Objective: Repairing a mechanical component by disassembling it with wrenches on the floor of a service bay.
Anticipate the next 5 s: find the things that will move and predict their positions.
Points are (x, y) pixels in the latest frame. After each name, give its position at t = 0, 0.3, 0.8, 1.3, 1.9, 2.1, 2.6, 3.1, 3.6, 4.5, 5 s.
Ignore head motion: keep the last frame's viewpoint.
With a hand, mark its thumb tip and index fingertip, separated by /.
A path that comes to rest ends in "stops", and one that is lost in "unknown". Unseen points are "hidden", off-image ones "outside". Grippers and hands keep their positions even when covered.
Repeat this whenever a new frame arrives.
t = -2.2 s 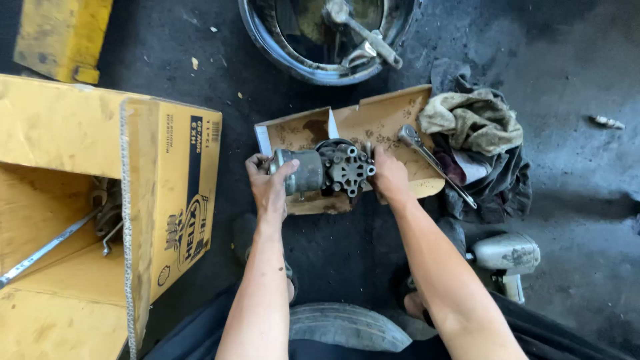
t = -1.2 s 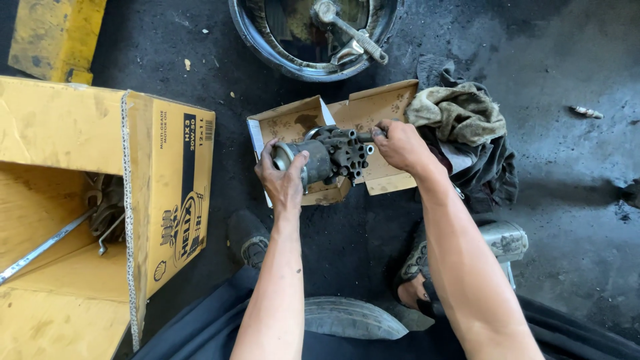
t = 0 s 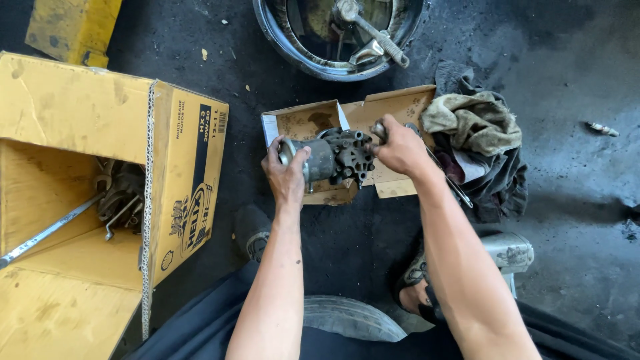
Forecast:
grey metal power steering pump with reservoir: (328, 159) (333, 158) (338, 155) (325, 146) (303, 160) stops
chrome deep socket: (376, 146) (377, 141) (385, 137) (393, 124) (374, 102) (378, 94) hidden hidden hidden hidden hidden
left hand: (313, 148)/(286, 135) (331, 149)/(298, 136) (344, 149)/(306, 134) (304, 132)/(279, 122) (128, 90)/(135, 41) (6, 217)/(2, 203) (128, 228)/(112, 216) (103, 213)/(99, 208) (140, 220)/(143, 217) (105, 224)/(113, 222) (117, 253)/(120, 259)
right hand: (373, 150)/(377, 132) (378, 151)/(371, 137) (386, 149)/(386, 140) (391, 139)/(389, 120) (360, 110)/(351, 103) (370, 111)/(362, 93) (374, 84)/(378, 74) (86, 219)/(95, 204) (175, 196)/(169, 180) (185, 187)/(181, 165) (123, 222)/(97, 208)

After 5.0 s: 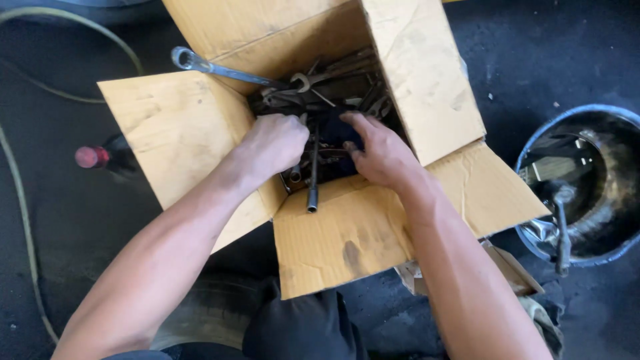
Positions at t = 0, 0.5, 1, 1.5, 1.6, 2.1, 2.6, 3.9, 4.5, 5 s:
grey metal power steering pump with reservoir: (450, 247) (450, 247) (450, 247) (435, 241) (437, 243) (424, 240) (426, 240) (504, 276) stops
offset double ring wrench: hidden (409, 153) (563, 305) (551, 336) (534, 332) (468, 311) (444, 305) (494, 329) (484, 333) (495, 355)
left hand: (294, 144)/(288, 148) (411, 82)/(406, 91) outside/(615, 139) (433, 202)/(410, 184) (439, 208)/(423, 183) (384, 229)/(415, 201) (386, 235)/(421, 209) (481, 267)/(501, 239) stops
right hand: (349, 146)/(344, 115) (403, 186)/(384, 180) (563, 322)/(549, 300) (557, 346)/(544, 324) (539, 340)/(527, 322) (468, 321)/(458, 311) (443, 313)/(438, 305) (493, 337)/(485, 323) (488, 333)/(489, 319) outside/(496, 345)

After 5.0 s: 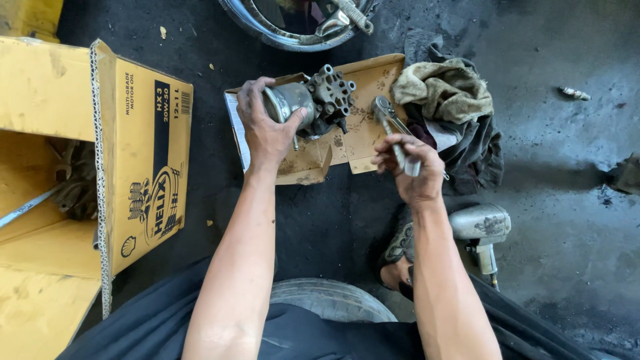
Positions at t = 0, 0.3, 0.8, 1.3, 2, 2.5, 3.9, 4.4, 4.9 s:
grey metal power steering pump with reservoir: (308, 101) (308, 102) (309, 103) (307, 97) (308, 103) (316, 100) (308, 95) (306, 105) (294, 97)
offset double ring wrench: (397, 145) (371, 149) (366, 150) (367, 137) (374, 125) (373, 129) (376, 114) (358, 110) (337, 91)
left hand: (305, 108)/(273, 79) (306, 108)/(273, 80) (306, 111)/(274, 84) (308, 107)/(273, 78) (305, 105)/(269, 70) (307, 88)/(282, 66) (302, 104)/(273, 72) (265, 84)/(257, 92) (261, 67)/(246, 79)
right hand: (410, 142)/(391, 137) (377, 157)/(380, 135) (368, 147)/(361, 156) (369, 142)/(365, 146) (378, 142)/(379, 140) (373, 143)/(376, 148) (383, 121)/(386, 122) (361, 133)/(368, 130) (328, 105)/(339, 106)

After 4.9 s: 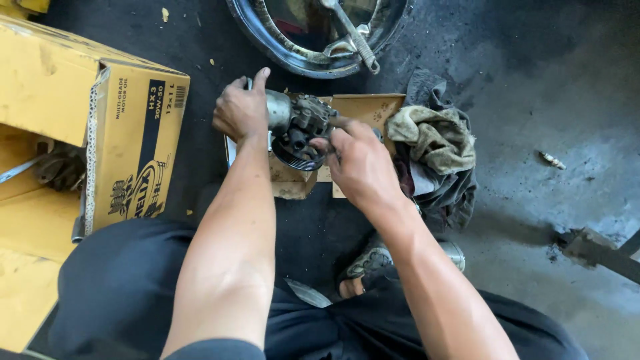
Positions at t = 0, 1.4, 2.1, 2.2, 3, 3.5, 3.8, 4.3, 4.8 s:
grey metal power steering pump with reservoir: (292, 120) (297, 110) (271, 118) (271, 118) (258, 165) (266, 177) (269, 179) (271, 182) (268, 178)
offset double ring wrench: (335, 135) (301, 173) (318, 110) (336, 131) (386, 141) (367, 168) (354, 179) (331, 180) (372, 147)
left hand: (264, 74)/(246, 81) (266, 57)/(257, 67) (196, 98)/(205, 102) (195, 120)/(209, 131) (284, 174)/(257, 152) (274, 143)/(270, 135) (274, 146)/(271, 139) (280, 151)/(273, 143) (270, 174)/(264, 138)
right hand: (323, 148)/(334, 150) (290, 187)/(302, 192) (336, 167)/(364, 173) (342, 163)/(358, 174) (430, 120)/(415, 143) (377, 188)/(385, 193) (368, 207)/(380, 204) (339, 205)/(338, 211) (395, 190)/(388, 162)

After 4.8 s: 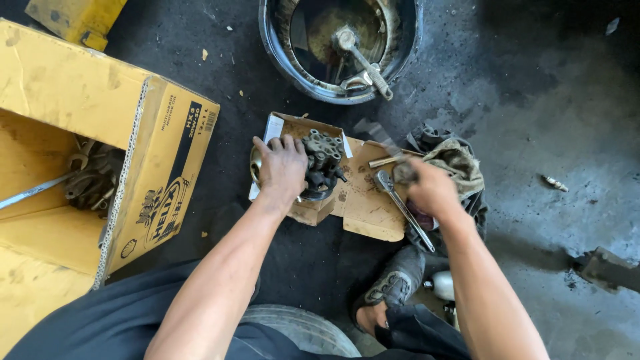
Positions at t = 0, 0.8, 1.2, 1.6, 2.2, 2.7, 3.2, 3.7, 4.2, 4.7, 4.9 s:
grey metal power steering pump with reservoir: (305, 162) (310, 162) (322, 163) (318, 158) (320, 164) (320, 164) (322, 159) (286, 166) (266, 182) outside (89, 250)
offset double ring wrench: (392, 148) (360, 153) (364, 153) (381, 145) (382, 150) (389, 147) (384, 124) stops
left hand: (295, 177)/(293, 141) (313, 154)/(306, 139) (323, 173)/(301, 135) (328, 164)/(316, 137) (326, 200)/(330, 148) (331, 197)/(337, 166) (333, 190)/(337, 160) (320, 188)/(327, 169) (316, 181)/(318, 162) (153, 338)/(130, 298) (150, 338)/(140, 311)
right hand: (415, 187)/(407, 163) (375, 165)/(379, 167) (379, 164)/(384, 171) (403, 162)/(402, 161) (408, 169)/(389, 155) (408, 159)/(396, 141) (416, 218)/(410, 230) (395, 191)/(382, 202) (336, 119)/(331, 112) (31, 141)/(57, 142) (108, 162)/(99, 153)

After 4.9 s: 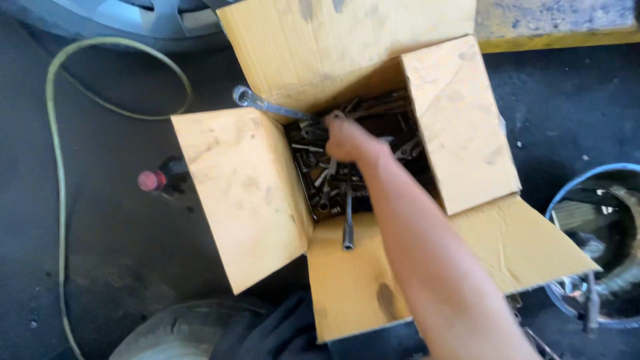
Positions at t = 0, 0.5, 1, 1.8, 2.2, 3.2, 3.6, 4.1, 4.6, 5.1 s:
grey metal power steering pump with reservoir: (476, 335) (487, 343) (494, 349) outside (494, 351) (481, 348) (487, 343) (489, 336) stops
long dark steel striking tool: hidden (361, 158) outside outside outside outside outside outside outside outside
left hand: (296, 340)/(307, 311) (290, 316)/(306, 296) outside outside outside outside/(490, 353) outside/(495, 352) outside/(493, 334) outside/(498, 343) outside/(499, 342)
right hand: (337, 141)/(332, 125) (360, 165)/(357, 155) outside outside outside outside outside outside outside outside

